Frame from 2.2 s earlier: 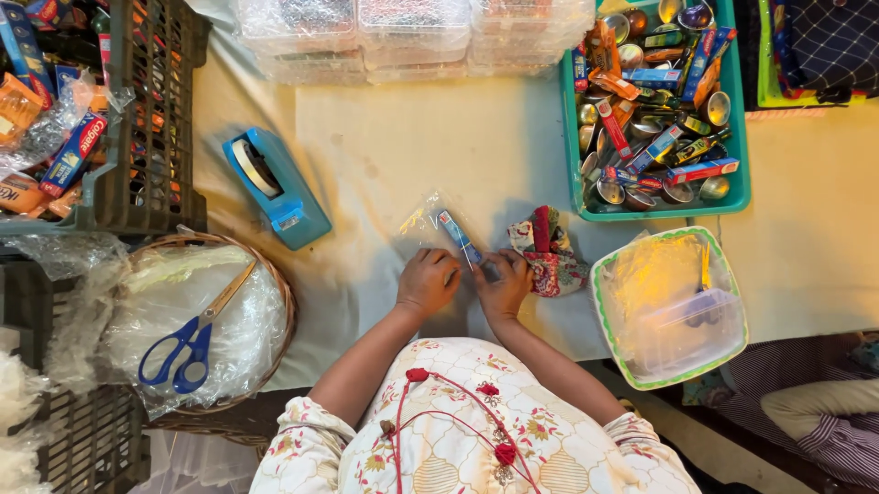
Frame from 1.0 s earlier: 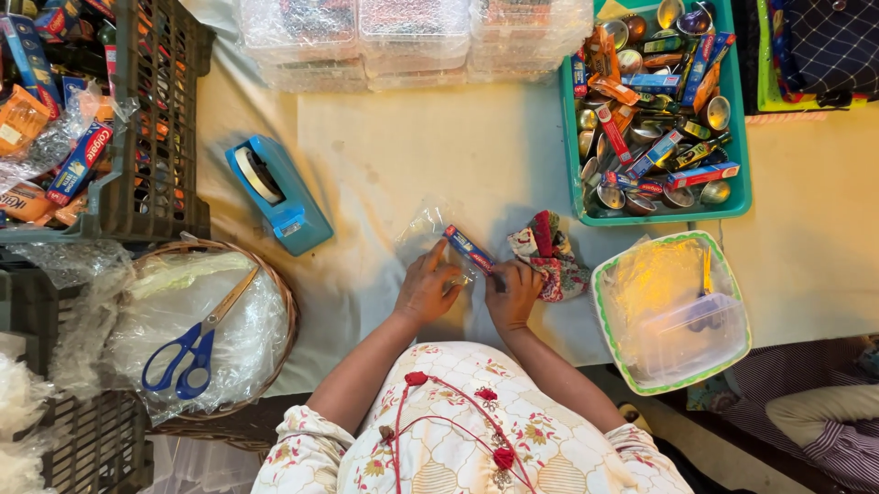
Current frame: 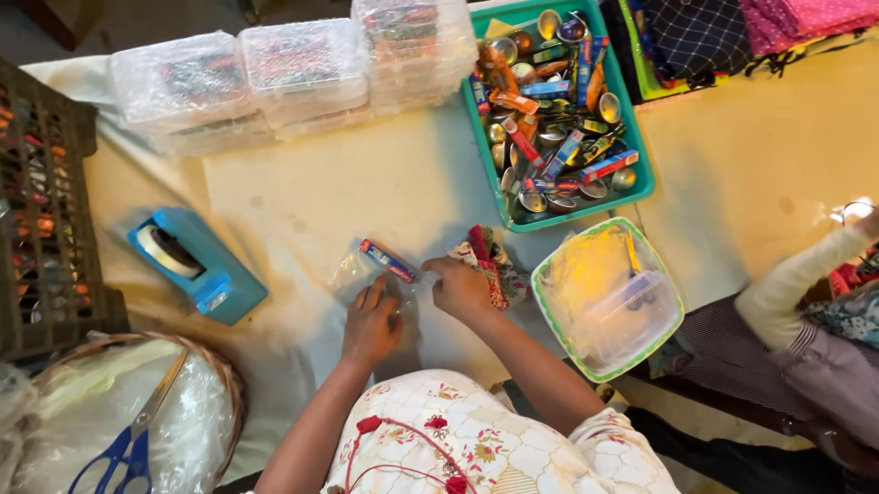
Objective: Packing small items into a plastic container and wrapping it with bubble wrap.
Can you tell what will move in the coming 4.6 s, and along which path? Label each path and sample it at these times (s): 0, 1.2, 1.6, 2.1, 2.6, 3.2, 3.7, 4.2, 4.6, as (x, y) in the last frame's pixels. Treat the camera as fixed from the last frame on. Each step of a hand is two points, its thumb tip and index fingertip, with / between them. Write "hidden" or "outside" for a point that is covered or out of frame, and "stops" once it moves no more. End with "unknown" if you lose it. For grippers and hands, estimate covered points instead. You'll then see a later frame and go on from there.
black and green mini box: (597, 148) hidden hidden (451, 281) (425, 310) (416, 317) (404, 307) (399, 301) (377, 280)
left hand: (397, 321)/(396, 303) (389, 316)/(385, 312) (392, 317)/(388, 315) (394, 309)/(383, 289) (393, 310)/(384, 299) (392, 323)/(386, 294) (391, 324)/(386, 290) (392, 326)/(386, 290) (393, 331)/(376, 284)
right hand: (440, 279)/(429, 267) (600, 155)/(598, 159) (593, 178)/(583, 162) (461, 293)/(462, 274) (429, 315)/(432, 311) (427, 329)/(431, 298) (409, 334)/(413, 305) (418, 328)/(409, 287) (409, 305)/(398, 277)

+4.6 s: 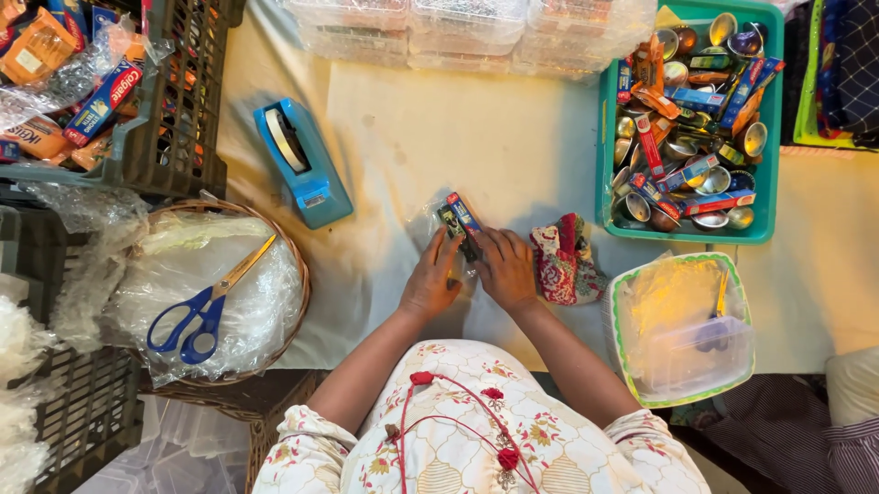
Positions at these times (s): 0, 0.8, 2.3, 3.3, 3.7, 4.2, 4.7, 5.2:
blue and red mini toothpaste box: (466, 218) (466, 218) (466, 218) (466, 218) (466, 218) (466, 218) (466, 218) (461, 195)
black and green mini box: (456, 231) (455, 219) (455, 219) (455, 219) (455, 219) (455, 219) (455, 219) (446, 202)
small orange packet: hidden hidden (511, 278) (456, 262) (461, 260) (439, 230) (435, 225) (426, 214)
small clear plastic bag: (442, 231) (453, 220) (442, 229) (446, 226) (448, 228) (451, 225) (452, 227) (442, 210)
left hand: (457, 285)/(459, 234) (463, 288)/(463, 250) (445, 267)/(444, 254) (434, 279)/(440, 253) (435, 281)/(441, 256) (430, 280)/(439, 255) (442, 273)/(449, 254) (484, 242)/(490, 207)
right hand: (479, 265)/(480, 234) (609, 212)/(620, 193) (530, 278)/(530, 277) (475, 280)/(474, 271) (477, 301)/(474, 282) (450, 292)/(454, 263) (485, 280)/(488, 262) (519, 267)/(534, 249)

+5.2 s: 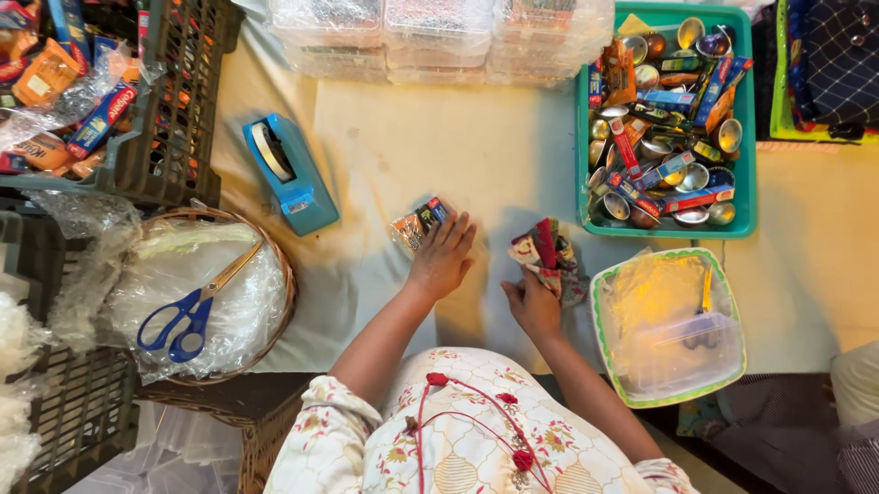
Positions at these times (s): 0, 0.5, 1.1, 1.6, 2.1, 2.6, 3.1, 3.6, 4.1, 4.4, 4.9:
blue and red mini toothpaste box: (442, 215) (442, 229) (442, 229) (442, 229) (442, 229) (442, 229) (442, 229) (442, 229) (435, 246) (435, 249) (435, 257)
black and green mini box: (429, 222) (428, 234) (428, 234) (428, 234) (428, 234) (428, 234) (428, 234) (428, 234) (421, 247) (422, 248) (421, 255)
small orange packet: (409, 233) (406, 239) (406, 239) (406, 239) (406, 239) (406, 239) (406, 239) (406, 239) (399, 246) stops
small clear plastic bag: (424, 229) (422, 240) (422, 240) (422, 240) (422, 240) (422, 240) (422, 240) (422, 240) (417, 253) (417, 254) (417, 261)
left hand: (467, 259)/(471, 226) (441, 303)/(441, 269) (372, 315)/(373, 309) (439, 301)/(437, 286) (436, 297)/(427, 285) (436, 296)/(420, 264) (426, 288)/(416, 262) (425, 279)/(425, 284) (399, 282)/(399, 284) (405, 286)/(408, 287) (410, 286)/(409, 286)
right hand: (504, 283)/(519, 266) (511, 263)/(533, 239) (479, 235)/(485, 233) (495, 247)/(508, 235) (526, 252)/(533, 237) (516, 255)/(521, 238) (513, 256)/(517, 243) (476, 257)/(459, 275) (473, 264)/(472, 268) (464, 277)/(465, 276) (456, 279)/(443, 297)

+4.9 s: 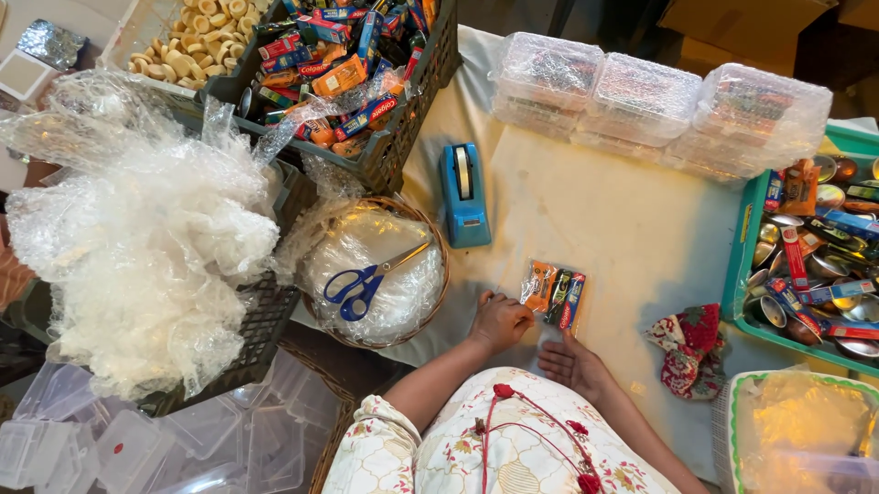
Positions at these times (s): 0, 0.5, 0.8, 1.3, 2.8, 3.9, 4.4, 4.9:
blue and red mini toothpaste box: (571, 302) (567, 301) (570, 298) (568, 298) (688, 267) (690, 281) (702, 285) (702, 285)
black and green mini box: (558, 296) (553, 298) (556, 298) (553, 298) (673, 259) (675, 275) (688, 277) (688, 277)
small orange packet: (540, 287) (535, 291) (534, 294) (532, 291) (656, 246) (655, 264) (671, 266) (671, 266)
small clear plastic bag: (554, 301) (549, 301) (551, 301) (548, 301) (671, 261) (667, 283) (685, 280) (685, 280)
clear hinged plastic container: hidden hidden hidden hidden hidden (295, 469) (527, 284) (565, 311)
left hand: (529, 324)/(527, 324) (525, 333)/(525, 331) (524, 338)/(527, 328) (533, 336)/(532, 337) (329, 387)/(325, 379) (282, 465)/(264, 453) (496, 299)/(473, 269) (540, 321)/(514, 291)
right hand: (569, 331)/(547, 346) (555, 326)/(541, 333) (562, 327)/(551, 333) (564, 319)/(540, 335) (671, 276)/(651, 281) (636, 320)/(633, 321) (549, 368)/(590, 306) (597, 340)/(607, 319)

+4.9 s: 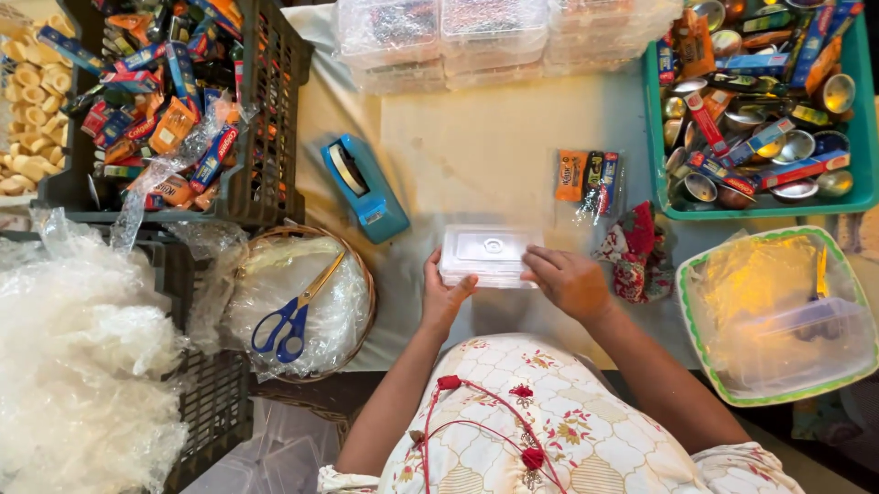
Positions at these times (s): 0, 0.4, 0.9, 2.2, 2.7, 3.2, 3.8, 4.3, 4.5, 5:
red floral cloth: (636, 254) (636, 254) (636, 254) (505, 251) (509, 253) (467, 234) (498, 254) (647, 246) (660, 248) (660, 248)
clear hinged plastic container: (490, 257) (498, 266) (520, 275) (477, 225) (471, 221) (513, 248) (489, 234) (459, 233) (463, 233) (480, 246)
left hand: (473, 274)/(446, 249) (475, 274)/(456, 264) (480, 299)/(463, 272) (440, 254)/(461, 257) (435, 257)/(461, 254) (455, 260)/(467, 257) (447, 253)/(461, 256) (416, 243)/(434, 245) (421, 244)/(438, 246) (436, 249)/(452, 255)
right hand: (522, 278)/(525, 254) (528, 257)/(535, 251) (560, 220)/(564, 222) (514, 266)/(506, 244) (500, 267)/(497, 232) (472, 250)/(457, 228) (515, 271)/(497, 253) (613, 281)/(634, 265) (598, 224)/(615, 222) (589, 203)/(606, 217)

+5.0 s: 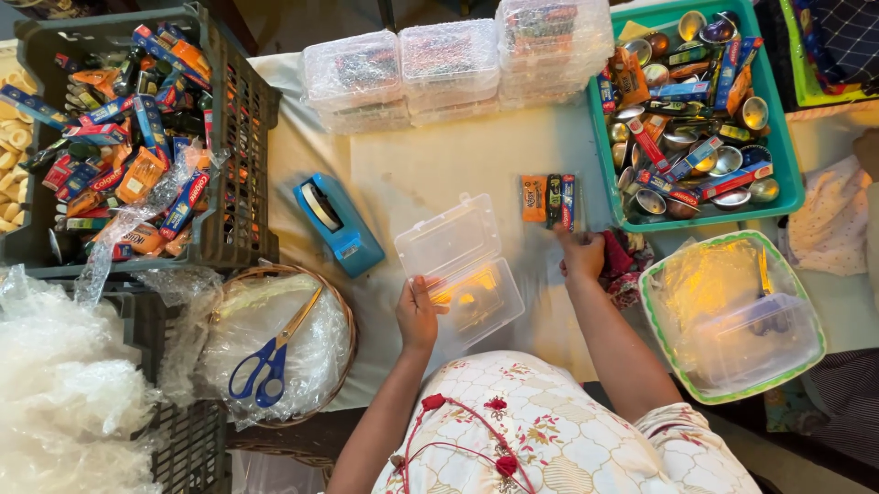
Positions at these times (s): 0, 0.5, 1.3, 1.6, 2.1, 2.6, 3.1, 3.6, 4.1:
blue and red mini toothpaste box: (567, 202) (571, 204) (579, 205) (564, 204) (469, 279) (454, 287) (445, 283) (449, 287) (454, 270)
black and green mini box: (554, 200) (556, 206) (563, 210) (550, 215) (467, 293) (457, 300) (446, 296) (447, 301) (451, 285)
small orange packet: (533, 198) (537, 204) (544, 216) (532, 227) (467, 311) (463, 317) (455, 316) (452, 318) (456, 302)
small clear plastic bag: (549, 207) (550, 214) (563, 220) (552, 223) (474, 296) (464, 302) (454, 300) (455, 304) (458, 286)
clear hinged plastic container: (460, 272) (458, 276) (466, 265) (466, 265) (466, 265) (466, 265) (466, 265) (466, 265) (471, 257)
left hand: (418, 278)/(434, 282) (418, 281)/(433, 285) (456, 298)/(408, 264) (461, 321)/(418, 277) (467, 331)/(423, 278) (464, 322)/(445, 283) (466, 315)/(444, 282) (466, 328)/(440, 280) (461, 301)/(425, 262)
right hand: (558, 224)/(576, 235) (569, 229)/(574, 233) (589, 236)/(596, 229) (596, 235)/(599, 228) (519, 278)/(513, 273) (501, 282)/(497, 275) (489, 295)/(481, 276) (502, 312)/(485, 269) (505, 288)/(512, 253)

